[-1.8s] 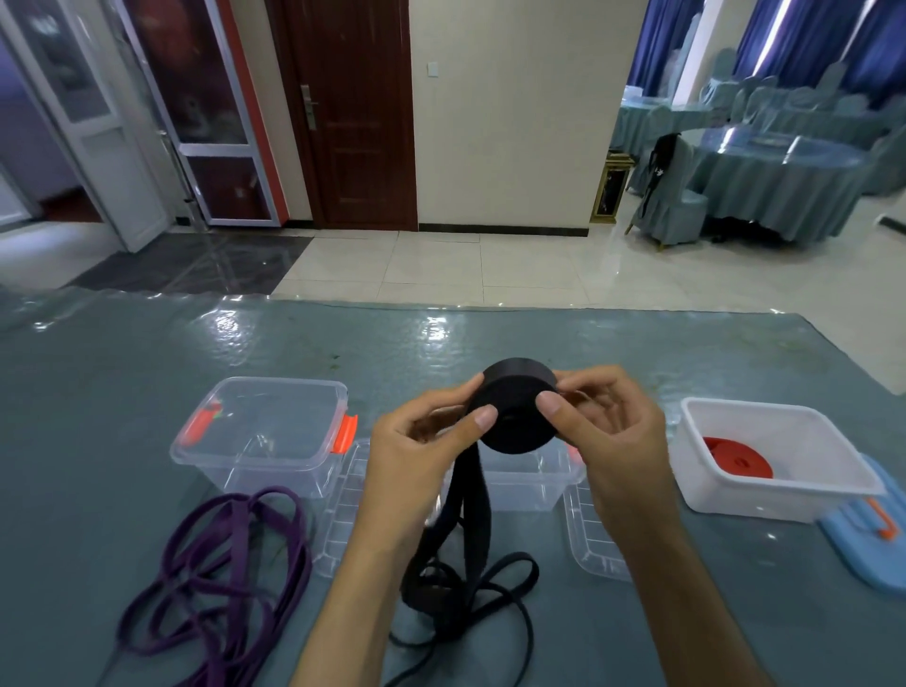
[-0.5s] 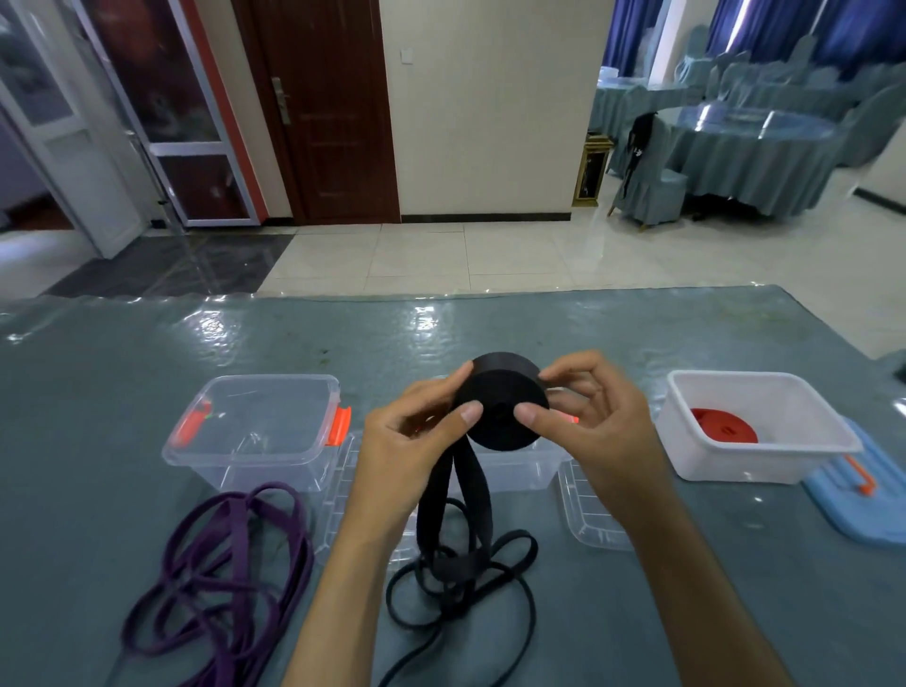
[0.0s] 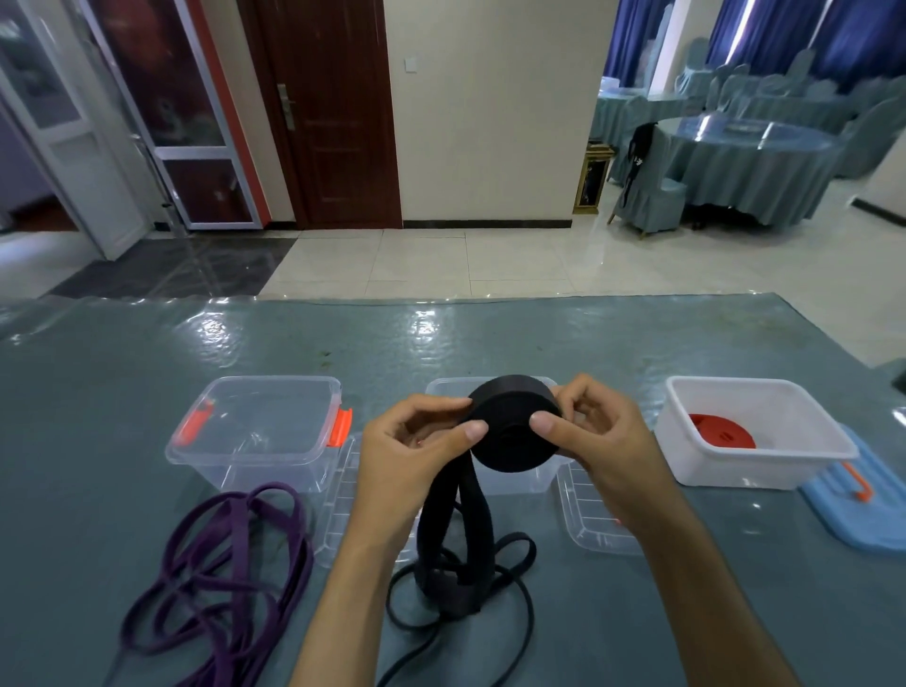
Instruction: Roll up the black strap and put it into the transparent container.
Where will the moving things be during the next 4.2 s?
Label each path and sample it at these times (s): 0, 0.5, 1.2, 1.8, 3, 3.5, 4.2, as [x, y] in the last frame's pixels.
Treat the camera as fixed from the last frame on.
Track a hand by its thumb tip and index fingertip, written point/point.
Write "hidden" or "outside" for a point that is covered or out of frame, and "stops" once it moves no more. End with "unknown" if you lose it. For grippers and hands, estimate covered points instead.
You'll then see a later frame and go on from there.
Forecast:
wide black strap: [511, 424] [523, 442] [583, 421] [552, 515] [725, 584] [646, 601] [438, 557]
left hand: [483, 422]/[468, 394] [495, 435]/[485, 412] [479, 573]/[475, 551] [482, 553]/[471, 473] [690, 600]/[656, 531] [607, 597]/[571, 546] [406, 563]/[393, 520]
right hand: [531, 414]/[562, 422] [530, 426]/[537, 382] [607, 407]/[614, 370] [551, 517]/[551, 467] [755, 580]/[741, 525] [674, 571]/[682, 551] [457, 539]/[479, 531]

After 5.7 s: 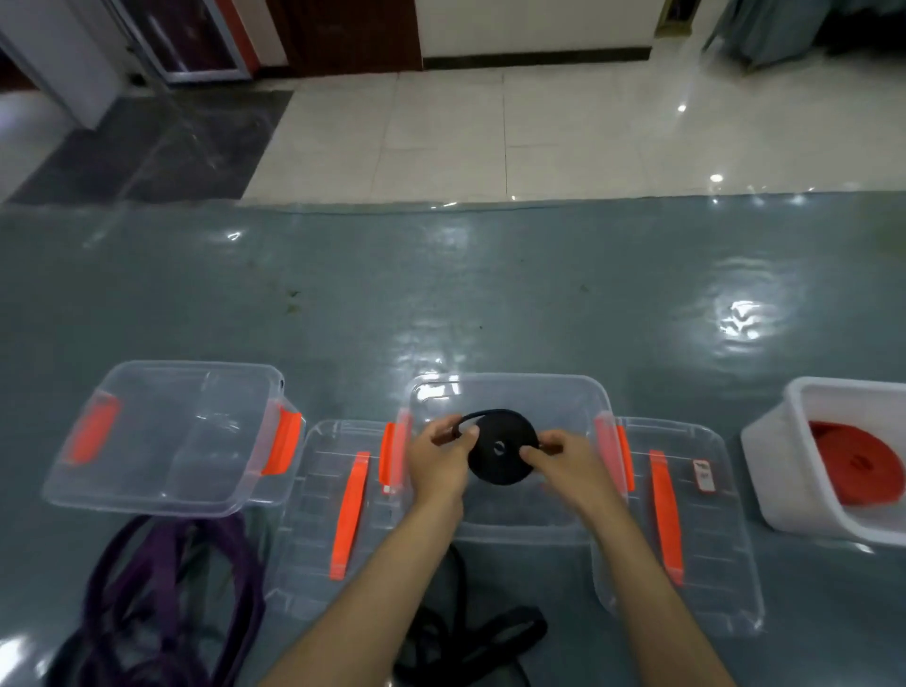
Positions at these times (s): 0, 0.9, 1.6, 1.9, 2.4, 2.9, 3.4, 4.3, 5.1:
thin black strap: [467, 640] [467, 640] outside outside outside outside outside outside outside
left hand: [472, 433]/[463, 419] [469, 437]/[453, 425] outside outside outside outside outside outside outside/[463, 686]
right hand: [523, 451]/[520, 447] [525, 448]/[528, 426] outside/[510, 670] outside outside outside outside outside/[526, 670] outside

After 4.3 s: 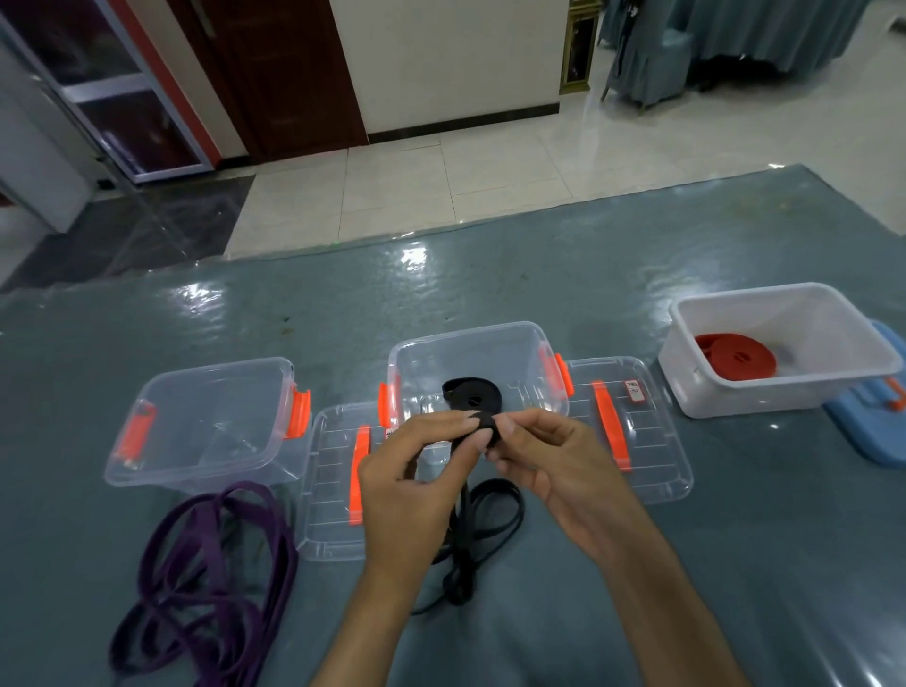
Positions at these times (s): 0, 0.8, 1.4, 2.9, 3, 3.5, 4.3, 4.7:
thin black strap: [474, 489] [459, 443] [468, 438] [479, 430] [476, 430] [469, 413] [483, 450] [502, 446]
left hand: [480, 436]/[473, 418] [466, 440]/[442, 407] [467, 450]/[452, 415] [473, 433]/[461, 404] [468, 434]/[450, 409] [467, 445]/[430, 447] [498, 473]/[444, 481] [500, 471]/[461, 472]
right hand: [499, 414]/[483, 420] [482, 439]/[475, 408] [487, 443]/[501, 438] [494, 419]/[495, 410] [492, 426]/[490, 408] [491, 430]/[493, 416] [496, 447]/[518, 443] [520, 434]/[540, 431]

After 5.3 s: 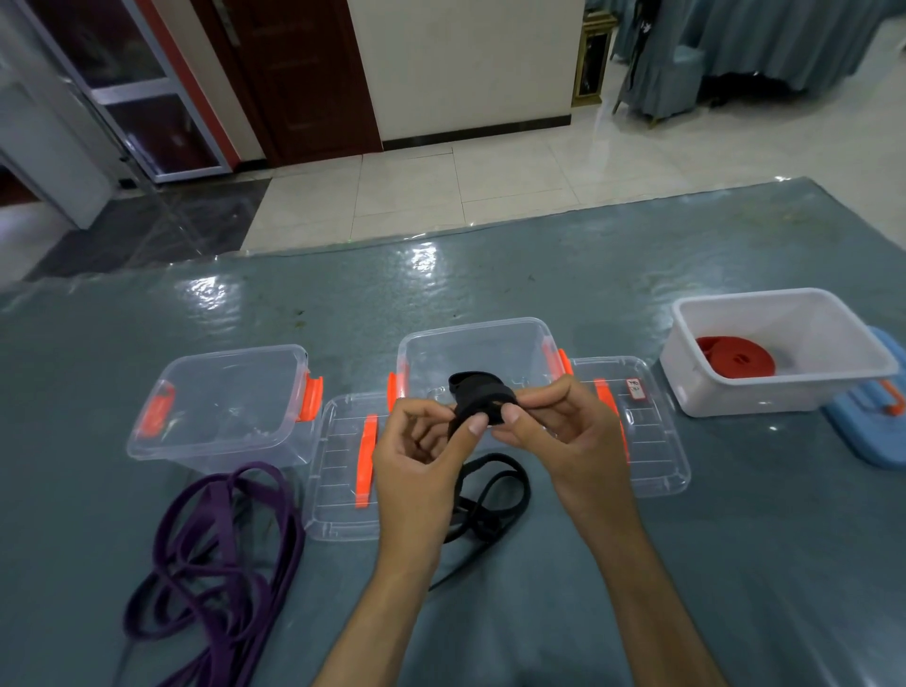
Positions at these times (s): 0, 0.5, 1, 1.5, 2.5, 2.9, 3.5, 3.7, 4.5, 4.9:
thin black strap: [487, 408] [482, 412] [488, 409] [506, 405] [496, 388] [488, 383] [508, 394] [499, 410] [501, 395] [491, 400]
left hand: [482, 417]/[451, 417] [472, 407]/[458, 385] [474, 406]/[460, 402] [484, 412]/[487, 382] [488, 393]/[472, 351] [471, 386]/[457, 358] [488, 397]/[486, 369] [492, 402]/[479, 381] [475, 399]/[468, 373] [468, 403]/[461, 370]
right hand: [506, 408]/[521, 409] [490, 424]/[506, 394] [483, 425]/[503, 383] [491, 421]/[516, 386] [513, 376]/[531, 382] [507, 373]/[523, 379] [523, 382]/[533, 358] [514, 401]/[537, 389] [522, 388]/[539, 380] [518, 396]/[526, 384]

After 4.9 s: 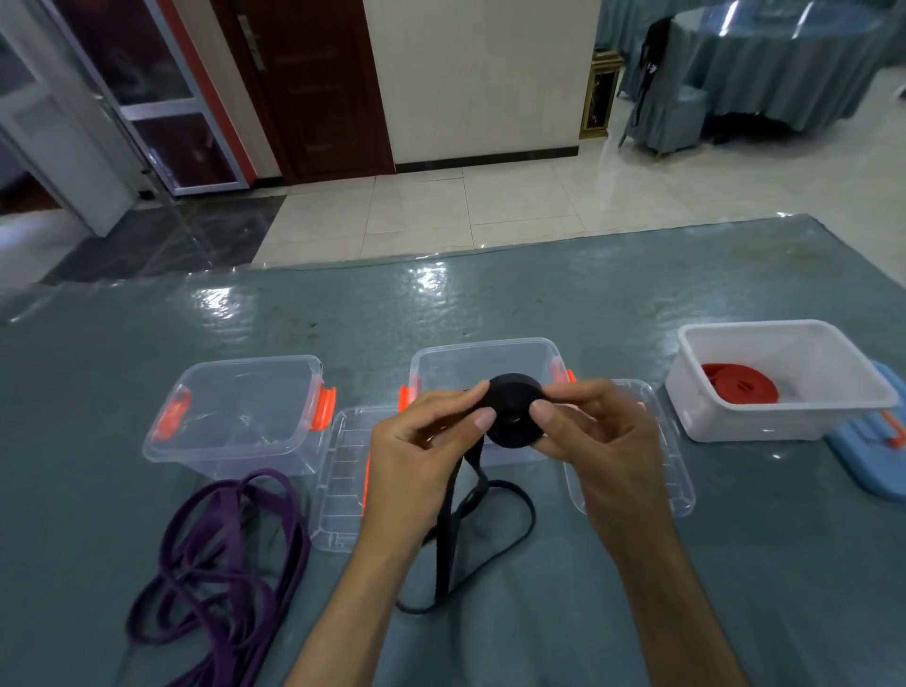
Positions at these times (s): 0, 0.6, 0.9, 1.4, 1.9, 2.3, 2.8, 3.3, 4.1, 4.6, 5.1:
thin black strap: [512, 411] [510, 421] [507, 434] [518, 426] [534, 431] [542, 449] [554, 497] [533, 533] [509, 480] [540, 415] [561, 398]
left hand: [490, 413]/[485, 382] [485, 420]/[473, 399] [485, 428]/[473, 403] [490, 423]/[479, 391] [520, 433]/[503, 393] [525, 445]/[513, 416] [529, 480]/[518, 443] [491, 540]/[483, 481] [495, 470]/[477, 426] [479, 490]/[474, 465] [452, 455]/[447, 464]
right hand: [538, 408]/[545, 397] [532, 414]/[549, 389] [533, 410]/[549, 410] [537, 423]/[556, 413] [556, 412]/[574, 388] [566, 431]/[573, 421] [582, 484]/[608, 483] [571, 512]/[592, 489] [521, 458]/[540, 438] [555, 376]/[558, 365] [575, 363]/[581, 351]

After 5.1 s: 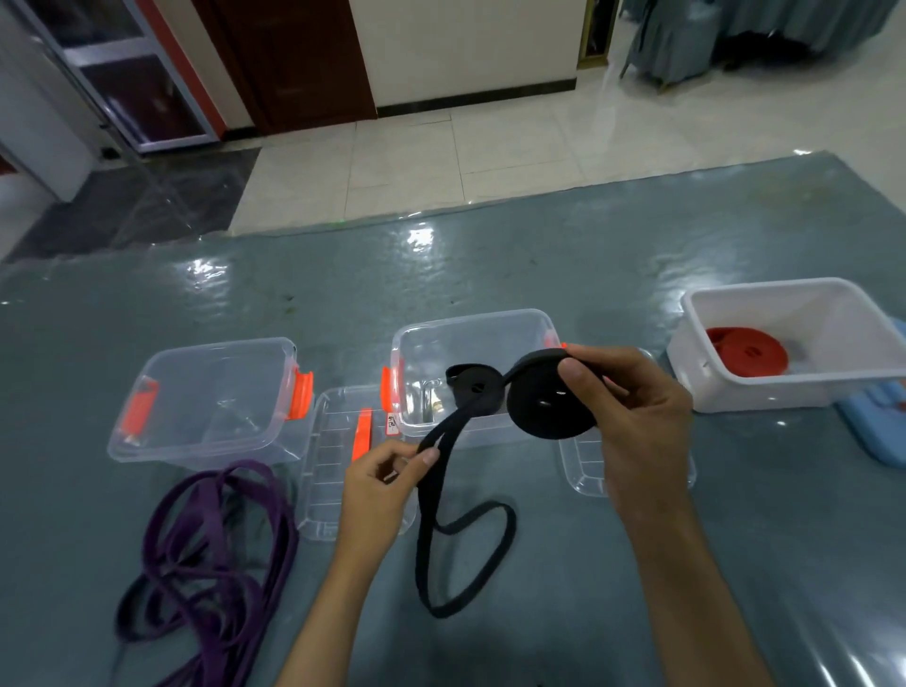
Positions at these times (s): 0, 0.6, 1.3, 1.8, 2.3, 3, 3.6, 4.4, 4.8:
thin black strap: [552, 395] [542, 349] [517, 482] [483, 460] [483, 401] [479, 353] [517, 353] [527, 383] [537, 418]
left hand: [433, 455]/[429, 465] [433, 432]/[413, 420] [435, 470]/[438, 415] [437, 476]/[429, 424] [438, 395]/[434, 352] [445, 336]/[432, 306] [473, 360]/[462, 324] [488, 385]/[470, 330] [483, 408]/[475, 359]
right hand: [567, 362]/[573, 348] [565, 309]/[572, 290] [501, 436]/[503, 398] [458, 414]/[454, 388] [491, 351]/[490, 327] [495, 332]/[515, 294] [530, 321]/[551, 269] [568, 339]/[579, 304] [560, 390]/[587, 378]

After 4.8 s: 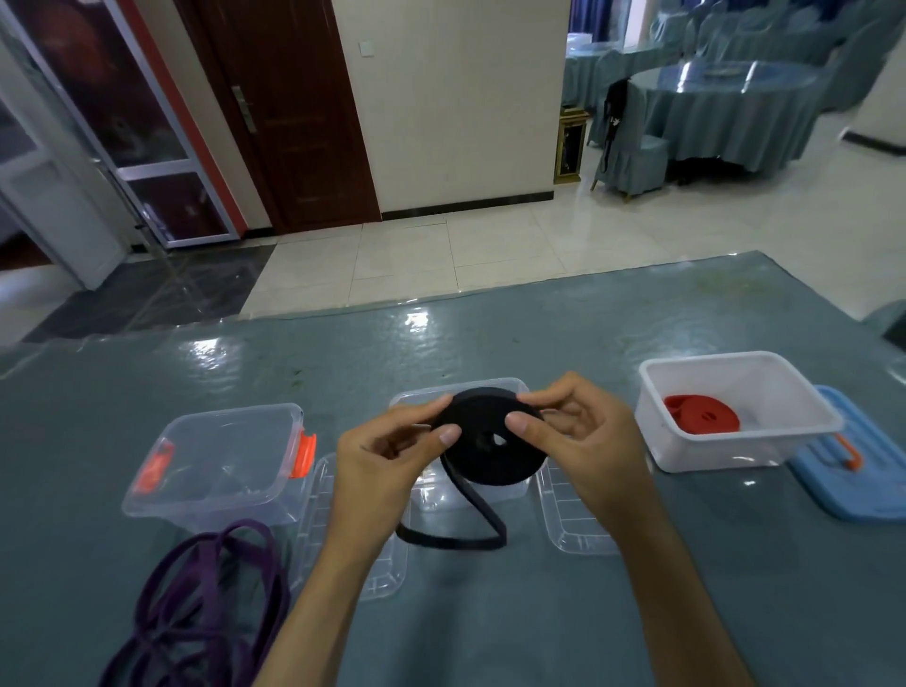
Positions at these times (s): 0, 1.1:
thin black strap: [493, 436] [449, 484]
left hand: [455, 431]/[449, 395] [417, 455]/[406, 425]
right hand: [508, 415]/[525, 405] [467, 457]/[497, 443]

